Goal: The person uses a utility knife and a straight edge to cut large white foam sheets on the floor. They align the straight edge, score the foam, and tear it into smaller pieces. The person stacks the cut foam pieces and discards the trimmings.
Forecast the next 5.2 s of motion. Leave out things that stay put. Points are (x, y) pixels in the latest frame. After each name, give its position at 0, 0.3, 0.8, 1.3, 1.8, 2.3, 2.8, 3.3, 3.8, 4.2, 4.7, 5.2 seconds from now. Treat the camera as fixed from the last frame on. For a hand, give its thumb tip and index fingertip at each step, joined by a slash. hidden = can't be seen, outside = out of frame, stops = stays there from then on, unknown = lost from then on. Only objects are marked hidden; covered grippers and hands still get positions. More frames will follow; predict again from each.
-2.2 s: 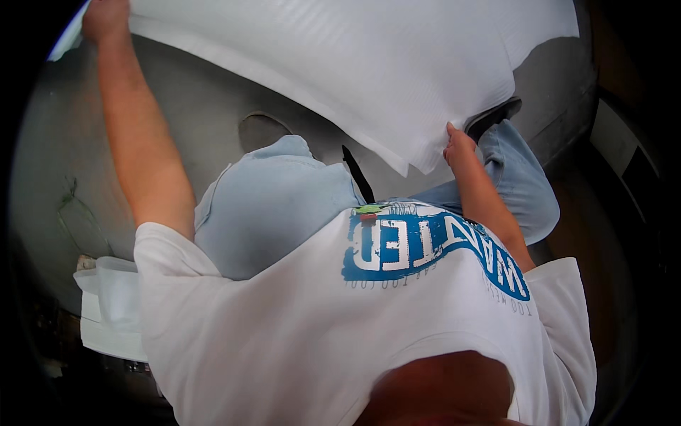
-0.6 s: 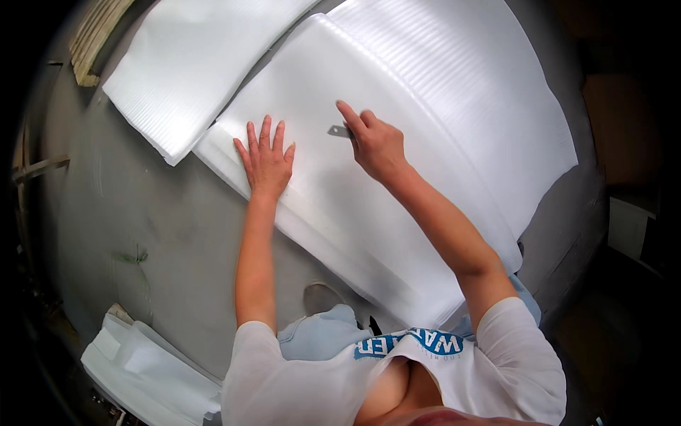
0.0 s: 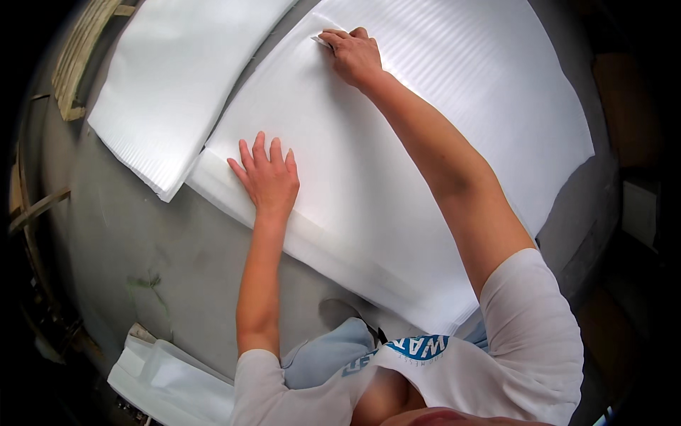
utility knife: (322, 42) (326, 37) (435, 106) (455, 99) (360, 6) outside (302, 7) (312, 13) (323, 16) (364, 57) (430, 145) (386, 225)
large white foam sheet: (356, 176) (358, 172) (389, 191) (367, 170) (367, 170) (367, 170) (367, 170) (367, 170) (367, 170) (367, 170) (367, 170) (394, 207)
left hand: (288, 151)/(279, 134) (324, 67)/(321, 51) (320, 70)/(328, 51) (353, 48)/(327, 32) (365, 59)/(337, 41) (359, 62)/(336, 43) (360, 66)/(338, 46) (362, 63)/(339, 44) (359, 61)/(337, 42) (354, 61)/(333, 43) (339, 51)/(315, 40) (302, 249)/(300, 255)
right hand: (338, 48)/(323, 38) (322, 43)/(316, 36) (434, 111)/(423, 105) (447, 96)/(451, 105) (364, 4)/(369, 10) outside outside (308, 9)/(306, 6) (317, 14)/(313, 13) outside (437, 158)/(418, 145) (390, 243)/(394, 240)

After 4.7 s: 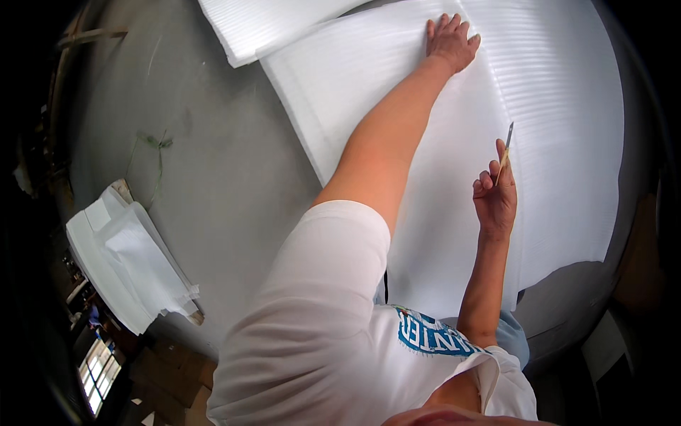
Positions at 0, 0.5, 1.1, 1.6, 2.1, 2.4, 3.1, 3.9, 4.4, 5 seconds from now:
utility knife: (505, 152) (436, 195) (384, 222) (603, 166) (628, 158) (626, 133) (577, 209) (543, 281) (511, 277) (553, 254)
large white foam sheet: (426, 149) (432, 193) (435, 173) (481, 164) (478, 163) (483, 159) (530, 180) stops
left hand: (467, 37)/(452, 17) (339, 179)/(331, 185) (360, 192)/(365, 200) (398, 196)/(404, 174) (386, 203)/(392, 181) (379, 188)/(386, 168) (492, 241)/(500, 230) (499, 294)/(503, 286) (499, 284)/(502, 277) (479, 264)/(475, 259)
right hand: (506, 166)/(496, 146) (430, 213)/(434, 213) (376, 234)/(388, 230) (598, 181)/(599, 183) (623, 162)/(624, 161) (625, 139)/(626, 141) (578, 216)/(570, 216) (546, 283)/(537, 291) (511, 287)/(513, 287) (551, 263)/(546, 265)

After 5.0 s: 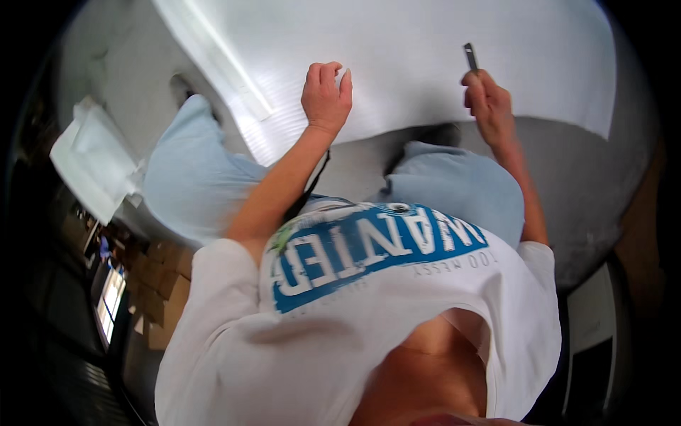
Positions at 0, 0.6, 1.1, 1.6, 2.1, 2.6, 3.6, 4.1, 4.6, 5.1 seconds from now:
utility knife: (472, 64) outside outside outside outside outside hidden hidden outside hidden
long white straight edge: (220, 55) (188, 31) outside outside outside outside outside outside outside outside
left hand: (345, 79)/(333, 68) (229, 46)/(215, 58) outside/(256, 1) outside outside outside outside outside outside outside
right hand: (469, 76)/(464, 86) outside outside outside outside outside outside outside outside unknown

